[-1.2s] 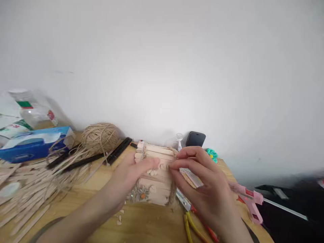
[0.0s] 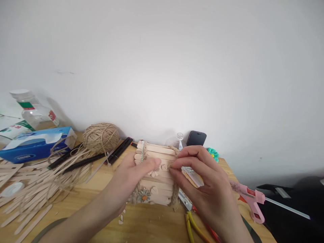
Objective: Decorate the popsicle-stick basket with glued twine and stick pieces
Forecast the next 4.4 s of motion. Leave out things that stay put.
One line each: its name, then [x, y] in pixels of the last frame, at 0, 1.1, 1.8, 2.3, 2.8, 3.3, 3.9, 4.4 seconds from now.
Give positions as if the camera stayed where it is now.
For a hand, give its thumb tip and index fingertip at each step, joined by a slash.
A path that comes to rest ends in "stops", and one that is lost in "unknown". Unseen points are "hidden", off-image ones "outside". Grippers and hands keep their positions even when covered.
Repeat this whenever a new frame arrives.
popsicle-stick basket with twine trim: [156, 175] [135, 152] [125, 143] [126, 143] [132, 151] [155, 178] stops
left hand: [167, 156]/[166, 153] [137, 134]/[140, 141] [125, 125]/[122, 134] [126, 126]/[125, 135] [135, 132]/[136, 138] [159, 155]/[156, 157] [160, 157]/[159, 164] [165, 159]/[161, 164]
right hand: [176, 165]/[172, 171] [182, 165]/[182, 167] [127, 207]/[120, 214] [130, 209]/[122, 217] [154, 189]/[154, 191] [185, 167]/[174, 172] [183, 177]/[175, 175] [178, 176]/[173, 180]

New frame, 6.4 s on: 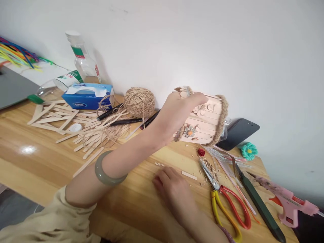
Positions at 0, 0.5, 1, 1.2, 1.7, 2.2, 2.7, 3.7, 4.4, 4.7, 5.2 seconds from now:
popsicle-stick basket with twine trim: [200, 117] [203, 118] [218, 144] [230, 154] [230, 152] [225, 151] [229, 152] [227, 153] [232, 153] [229, 152] [230, 150]
small rounded popsicle-stick piece: hidden [168, 175] [261, 162] [259, 153] [251, 147] [251, 146] [257, 144] [241, 145] [233, 147] [230, 147] [208, 175]
left hand: [210, 100]/[203, 108] [210, 101]/[205, 109] [232, 127]/[228, 129] [249, 137]/[239, 136] [246, 135]/[237, 127] [235, 134]/[226, 124] [237, 133]/[230, 123] [243, 135]/[226, 120] [258, 144]/[245, 130] [253, 144]/[245, 135] [238, 127]/[234, 123]
right hand: [158, 178]/[156, 182] [167, 175]/[167, 181] [269, 160]/[253, 174] [266, 153]/[250, 163] [259, 146]/[246, 155] [259, 147]/[251, 155] [277, 156]/[282, 150] [269, 156]/[269, 149] [273, 157]/[276, 153] [274, 157]/[277, 156] [284, 157]/[298, 138]

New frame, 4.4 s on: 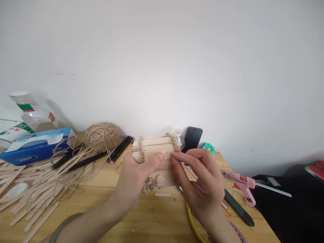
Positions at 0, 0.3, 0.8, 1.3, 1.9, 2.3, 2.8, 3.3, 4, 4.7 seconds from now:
popsicle-stick basket with twine trim: [157, 163] [156, 163] [157, 161] [165, 180] [158, 206] [160, 205] [159, 210] [157, 206] [159, 211] [159, 211]
small rounded popsicle-stick piece: [170, 155] [170, 156] [162, 187] stops
left hand: [166, 152]/[165, 143] [165, 152]/[166, 146] [155, 143]/[158, 139] unknown
right hand: [179, 157]/[173, 155] [179, 157]/[173, 157] [183, 155]/[185, 141] [175, 183]/[168, 151] [166, 206]/[155, 168] [169, 203]/[157, 166] [172, 204]/[157, 171] [169, 200]/[154, 168] [169, 204]/[153, 172] [168, 204]/[153, 176]

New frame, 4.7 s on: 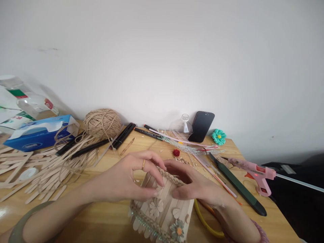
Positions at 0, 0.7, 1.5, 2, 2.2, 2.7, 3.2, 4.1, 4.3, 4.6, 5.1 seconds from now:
popsicle-stick basket with twine trim: [162, 206] [162, 205] [165, 203] [163, 207] [163, 207] [168, 167] [158, 163] [154, 171] [153, 170] [149, 164] [129, 139]
small rounded popsicle-stick piece: [166, 178] [166, 178] [166, 178] [166, 178] [166, 178] [166, 178] [166, 178] [171, 162] [169, 160] [165, 152] [136, 126]
left hand: [158, 191]/[163, 187] [158, 191]/[163, 188] [159, 178]/[170, 150] [162, 185]/[172, 167] [161, 185]/[172, 169] [131, 145]/[142, 147] [165, 183]/[169, 155] [157, 188]/[166, 163] [148, 169]/[157, 160] [141, 149]/[150, 155] [121, 120]/[139, 128]
right hand: [172, 199]/[155, 167] [174, 197]/[156, 168] [179, 198]/[162, 162] [177, 200]/[159, 163] [176, 201]/[158, 164] [180, 171]/[178, 138] [190, 161]/[187, 159] [185, 166]/[174, 170] [184, 162]/[173, 166] [174, 164]/[165, 157] [177, 148]/[181, 155]

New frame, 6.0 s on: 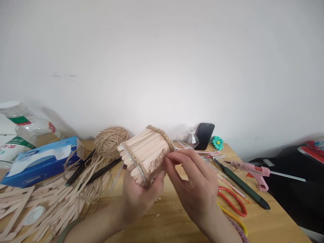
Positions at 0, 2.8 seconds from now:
popsicle-stick basket with twine trim: [147, 155] [215, 169]
left hand: [166, 169]/[169, 155] [221, 187]/[228, 175]

